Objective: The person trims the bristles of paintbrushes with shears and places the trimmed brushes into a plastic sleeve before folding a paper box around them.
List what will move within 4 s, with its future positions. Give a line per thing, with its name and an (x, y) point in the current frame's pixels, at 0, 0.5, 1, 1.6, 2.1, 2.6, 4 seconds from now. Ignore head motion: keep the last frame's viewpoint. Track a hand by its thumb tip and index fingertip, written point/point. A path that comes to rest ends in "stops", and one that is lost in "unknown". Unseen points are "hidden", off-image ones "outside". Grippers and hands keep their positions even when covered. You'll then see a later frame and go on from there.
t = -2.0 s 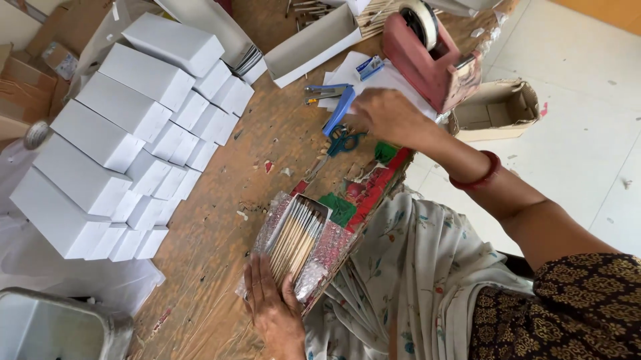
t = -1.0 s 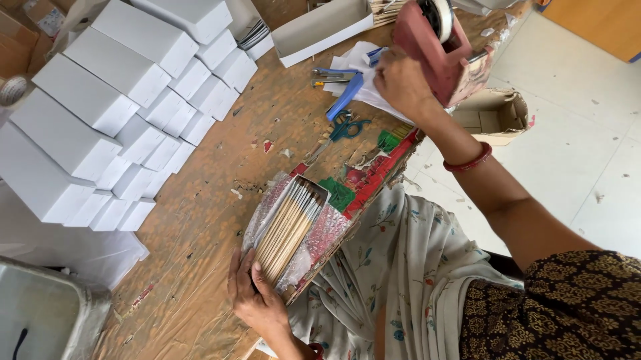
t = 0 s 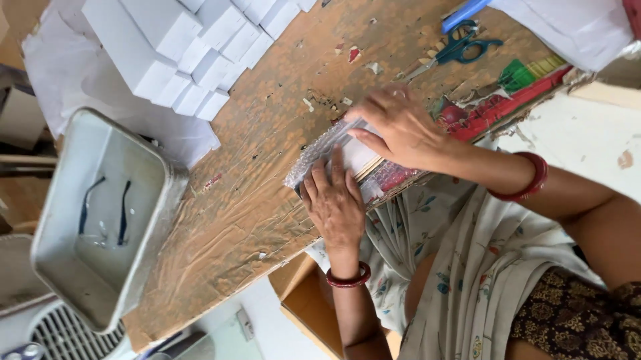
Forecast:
white cardboard box lid: outside outside outside outside outside (303, 0) (316, 129)
box tray of paintbrushes: (353, 156) (375, 144) (381, 149) (379, 140) (380, 146) (327, 140) (308, 148)
bubble wrap sheet: (325, 152) (378, 146) (377, 151) (376, 141) (377, 147) (330, 138) (334, 204)
white paper sheet: (350, 153) (383, 140) (385, 150) (381, 138) (381, 143) (326, 138) hidden
left hand: (350, 170)/(334, 146) (355, 186)/(353, 171) (358, 168)/(350, 142) (364, 173)/(353, 144) (372, 178)/(358, 150) (347, 154)/(315, 126) (328, 214)/(314, 202)
right hand: (353, 140)/(350, 119) (425, 145)/(400, 140) (391, 143)/(365, 132) outside outside outside (390, 82)/(322, 53)

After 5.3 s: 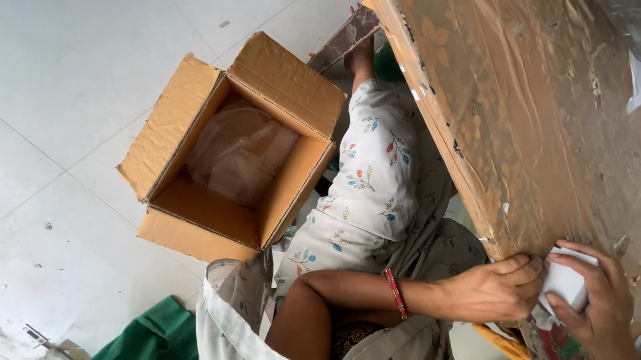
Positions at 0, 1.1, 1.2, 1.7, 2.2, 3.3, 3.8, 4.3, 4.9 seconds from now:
white cardboard box lid: (567, 281) (574, 226) (604, 223) outside outside outside (594, 316) (547, 289) (567, 309)
left hand: (521, 298)/(536, 275) (548, 240)/(613, 196) (560, 253)/(623, 213) (623, 317)/outside outside outside (597, 327)/outside (539, 281)/(551, 279) (553, 298)/(574, 303)
right hand: (542, 288)/(561, 264) (539, 257)/(600, 225) (557, 264)/(628, 234) (590, 357)/outside outside outside (556, 323)/(589, 305) outside/(572, 359) outside

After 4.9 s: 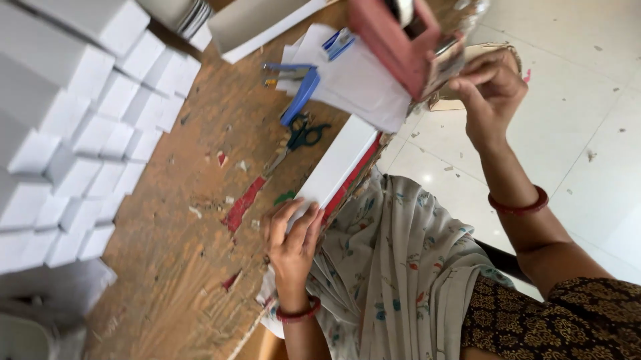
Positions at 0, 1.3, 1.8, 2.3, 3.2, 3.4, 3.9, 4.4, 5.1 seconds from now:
white cardboard box lid: (335, 168) (315, 197) (313, 198) (323, 182) (361, 183) (331, 180) (338, 181) (341, 162) (346, 149)
left hand: (320, 211)/(312, 208) (335, 226)/(290, 185) (316, 223)/(305, 203) (321, 195)/(307, 181) (372, 259)/(366, 222) (330, 242)/(325, 199) (331, 202)/(312, 180) (330, 201)/(321, 200) (337, 198)/(327, 196)
right hand: (440, 86)/(444, 93) (348, 218)/(328, 189) (410, 98)/(419, 72) (439, 69)/(444, 66) (385, 212)/(398, 217) (363, 187)/(372, 167) (356, 177)/(318, 162) (433, 52)/(435, 42) (365, 178)/(364, 180)

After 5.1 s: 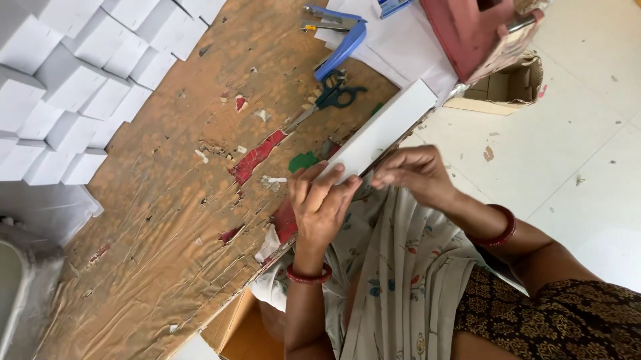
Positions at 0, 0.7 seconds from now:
white cardboard box lid: (379, 133) (359, 139)
left hand: (358, 184)/(350, 179) (339, 197)/(305, 173)
right hand: (391, 168)/(390, 170) (371, 159)/(377, 154)

